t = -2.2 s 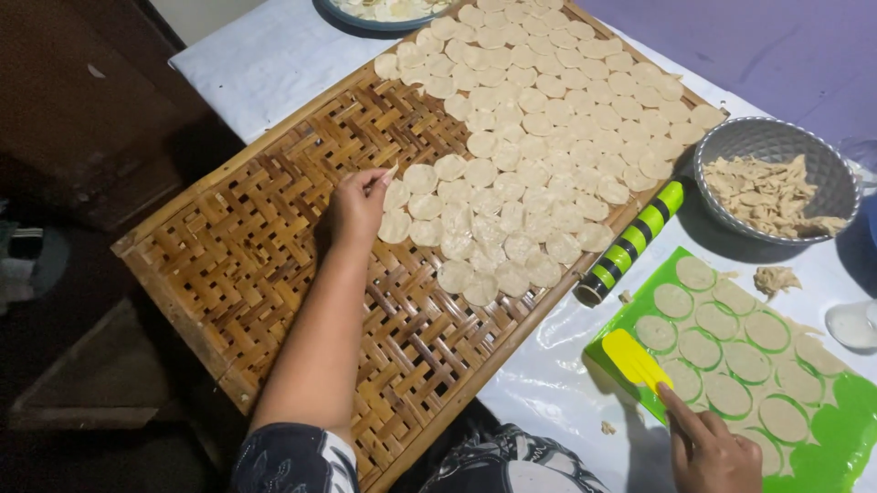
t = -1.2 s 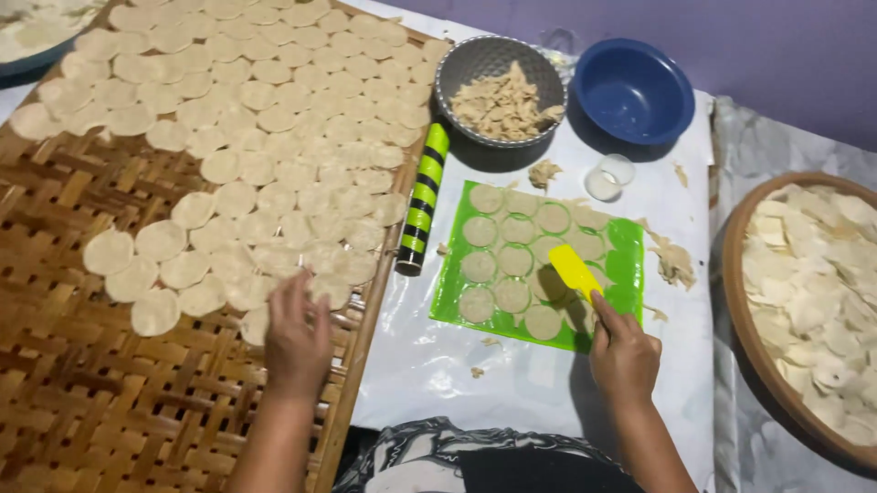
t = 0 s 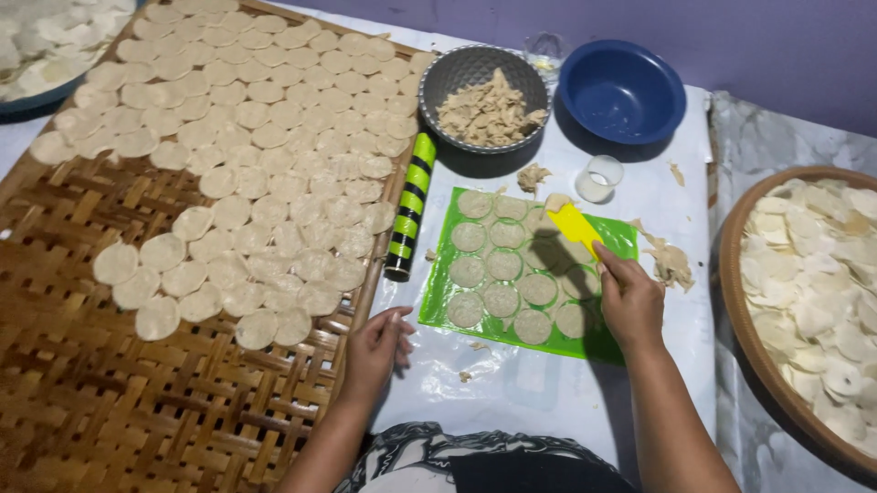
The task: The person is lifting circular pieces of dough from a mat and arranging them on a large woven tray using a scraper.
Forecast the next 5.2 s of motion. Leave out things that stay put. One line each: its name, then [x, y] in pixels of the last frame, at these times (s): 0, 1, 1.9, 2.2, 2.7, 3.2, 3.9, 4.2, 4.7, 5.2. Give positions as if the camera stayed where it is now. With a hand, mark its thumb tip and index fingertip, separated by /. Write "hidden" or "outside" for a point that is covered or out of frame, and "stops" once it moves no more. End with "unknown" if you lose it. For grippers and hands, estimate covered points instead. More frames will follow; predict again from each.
yellow plastic scraper: [577, 227] [461, 303] [631, 277] [633, 280] [640, 271] [637, 264] [624, 319] [637, 295] [661, 259] [645, 288]
round dough piece: [558, 204] [330, 307] [346, 310] stops
left hand: [392, 318]/[409, 311] [325, 309]/[329, 299] [351, 291]/[351, 264] [441, 349]/[447, 331] stops
right hand: [605, 273]/[596, 244] [500, 337]/[486, 315] [658, 324]/[652, 301] [656, 319]/[651, 303] [661, 311]/[657, 292] [658, 309]/[655, 289] [660, 366]/[644, 338] [657, 348]/[657, 314] [680, 330]/[674, 279] [660, 342]/[667, 306]

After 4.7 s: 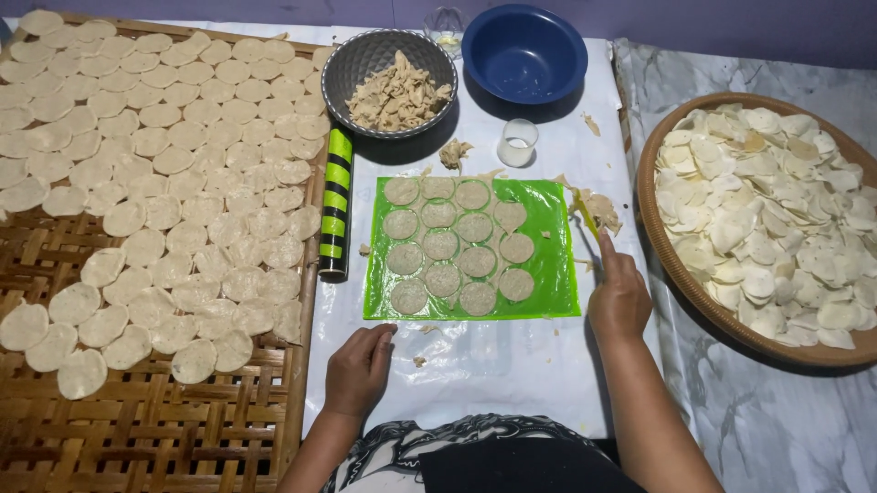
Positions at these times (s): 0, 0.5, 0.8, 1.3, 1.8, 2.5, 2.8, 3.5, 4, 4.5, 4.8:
yellow plastic scraper: [588, 218] [577, 248] [547, 241] [555, 232] [559, 240] [533, 238] [526, 246] [553, 258] [596, 230] [531, 264] [534, 275]
right hand: [615, 281]/[602, 234] [597, 296]/[600, 261] [578, 272]/[571, 254] [576, 270]/[570, 255] [577, 271]/[571, 259] [561, 269]/[557, 262] [556, 269]/[551, 265] [583, 286]/[566, 283] [626, 280]/[612, 250] [569, 290]/[561, 283] [575, 290]/[564, 285]

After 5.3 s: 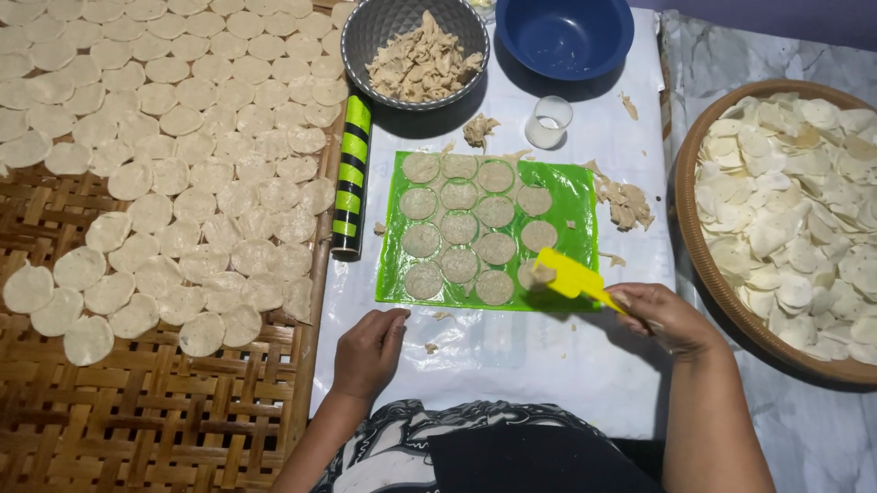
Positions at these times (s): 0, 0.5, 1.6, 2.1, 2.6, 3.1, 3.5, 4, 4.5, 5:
yellow plastic scraper: [574, 278] [630, 233] [533, 191] [581, 191] [575, 234] [565, 226] [505, 242] [414, 313] [408, 304] [439, 289]
round dough piece: [534, 200] [534, 200] [534, 200] [534, 200] [534, 200] [533, 201] [469, 231] [370, 325] [178, 342] [152, 349]
left hand: [399, 318]/[407, 314] [398, 322]/[405, 313] [398, 321]/[404, 314] [397, 322]/[404, 313] [396, 322]/[403, 313] [376, 314]/[387, 306] [354, 289]/[374, 273] [369, 313]/[369, 305] [179, 353]/[171, 320] [126, 365]/[76, 335]
right hand: [620, 296]/[603, 296] [655, 280]/[656, 252] [568, 219]/[558, 206] [605, 227]/[597, 227] [606, 265]/[602, 247] [608, 256]/[590, 237] [550, 269]/[530, 251] [466, 322]/[441, 306] [455, 321]/[442, 301] [491, 312]/[472, 290]

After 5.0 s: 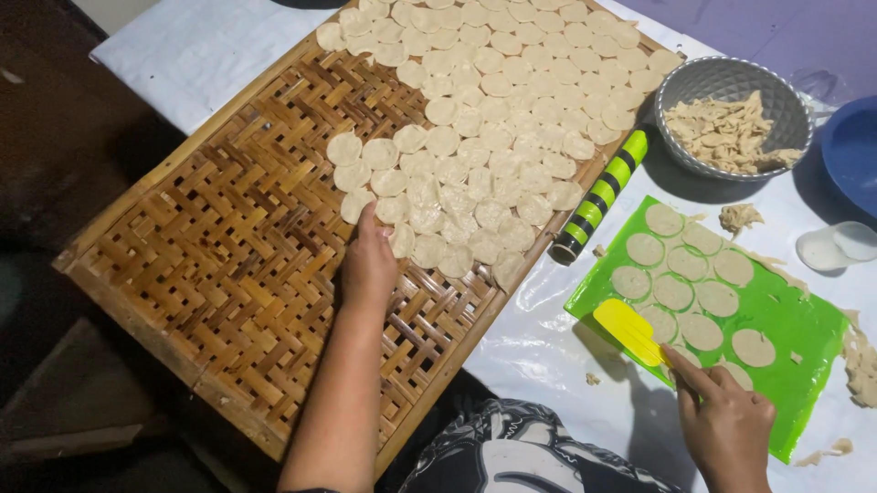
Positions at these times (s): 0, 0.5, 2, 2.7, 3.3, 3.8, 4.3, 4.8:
yellow plastic scraper: [632, 333] [798, 405] [583, 344] [621, 346] [777, 445] [766, 426] [671, 383] [600, 350]
round dough piece: [754, 348] [754, 348] [533, 325] [477, 277] stops
round dough piece: [734, 379] [734, 379] [734, 379] [734, 379] [734, 379] [734, 379] [618, 349] [549, 328]
left hand: [383, 240]/[369, 201] [472, 277]/[470, 237] [533, 321]/[534, 316] [470, 283]/[474, 262] [531, 308]/[535, 287] [550, 327]/[559, 310] [581, 315]/[596, 337] [540, 323]/[542, 315]
right hand: [677, 384]/[667, 354] [830, 464]/[830, 444] [616, 382]/[613, 356] [657, 394]/[653, 366] outside/[812, 481] [798, 486]/[793, 460] [708, 437]/[701, 406] [640, 393]/[631, 367]

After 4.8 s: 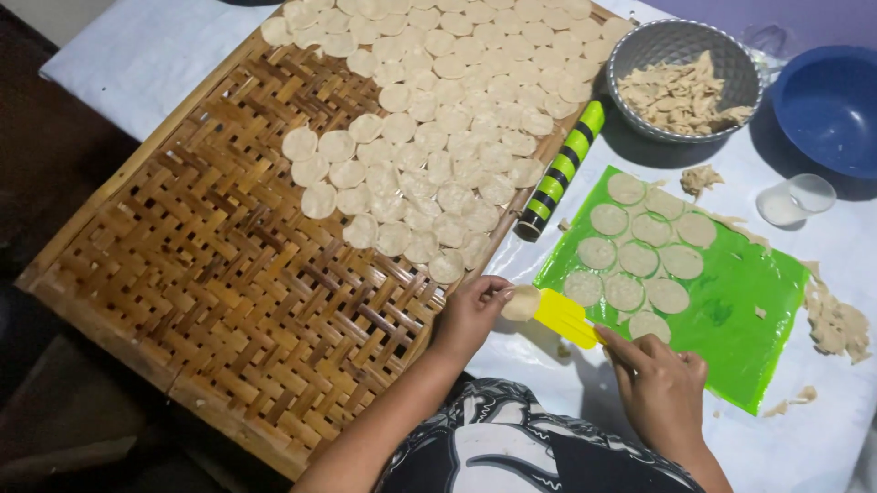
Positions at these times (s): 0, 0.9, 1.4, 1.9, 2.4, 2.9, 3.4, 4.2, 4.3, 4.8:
yellow plastic scraper: [566, 318] [631, 311] [648, 312] [656, 319] [656, 319] [656, 319] [644, 308] [671, 309] [690, 310] [736, 304]
round dough piece: [521, 303] [540, 311] [541, 319] [556, 349] [548, 344] [441, 297] [413, 279] [425, 276] stops
left hand: [508, 298]/[510, 290] [524, 304]/[519, 301] [540, 311]/[538, 310] [563, 341]/[564, 333] [545, 332]/[547, 323] [443, 294]/[444, 290] [395, 269]/[393, 254] [544, 318]/[551, 315] stops
right hand: [610, 356]/[601, 332] [669, 359]/[668, 336] [682, 365]/[682, 339] [599, 321]/[557, 311] [573, 338]/[560, 324] [620, 347]/[616, 319] [666, 349]/[664, 325] [686, 360]/[696, 324] [706, 359]/[707, 334] [752, 329]/[729, 307]

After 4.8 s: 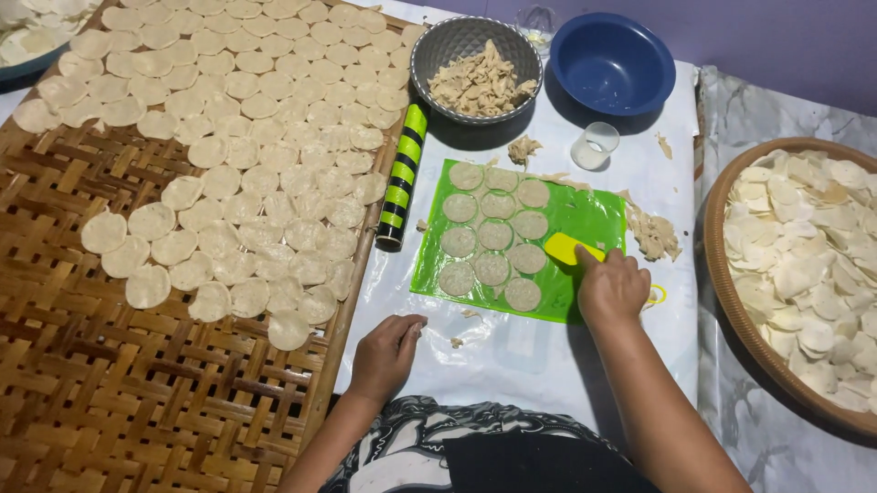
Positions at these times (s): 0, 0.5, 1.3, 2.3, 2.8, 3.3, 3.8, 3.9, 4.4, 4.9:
yellow plastic scraper: [574, 252] [558, 239] [448, 279] [459, 294] [538, 260] [568, 276] [559, 263] [559, 258] [461, 308] [433, 304]
round dough piece: [529, 225] [532, 224] [422, 274] [261, 327] [259, 327] [259, 327] [259, 327] [259, 327] [259, 327] hidden
round dough piece: [526, 259] [526, 259] [526, 259] [526, 259] [526, 259] [526, 259] [538, 249] [541, 242] [434, 306] [290, 316]
left hand: [416, 326]/[424, 324] [416, 327]/[424, 323] [391, 274]/[406, 277] [240, 334]/[240, 321] [265, 325]/[235, 302] [403, 320]/[404, 303] [406, 310]/[411, 296] [406, 306]/[413, 291] [418, 300]/[423, 290] [270, 318]/[268, 286]
right hand: [595, 267]/[575, 254] [584, 261]/[565, 242] [487, 293]/[464, 272] [497, 310]/[482, 290] [572, 291]/[558, 264] [592, 297]/[578, 293] [584, 284]/[579, 267] [584, 282]/[579, 264] [503, 319]/[480, 303] [476, 313]/[462, 298]

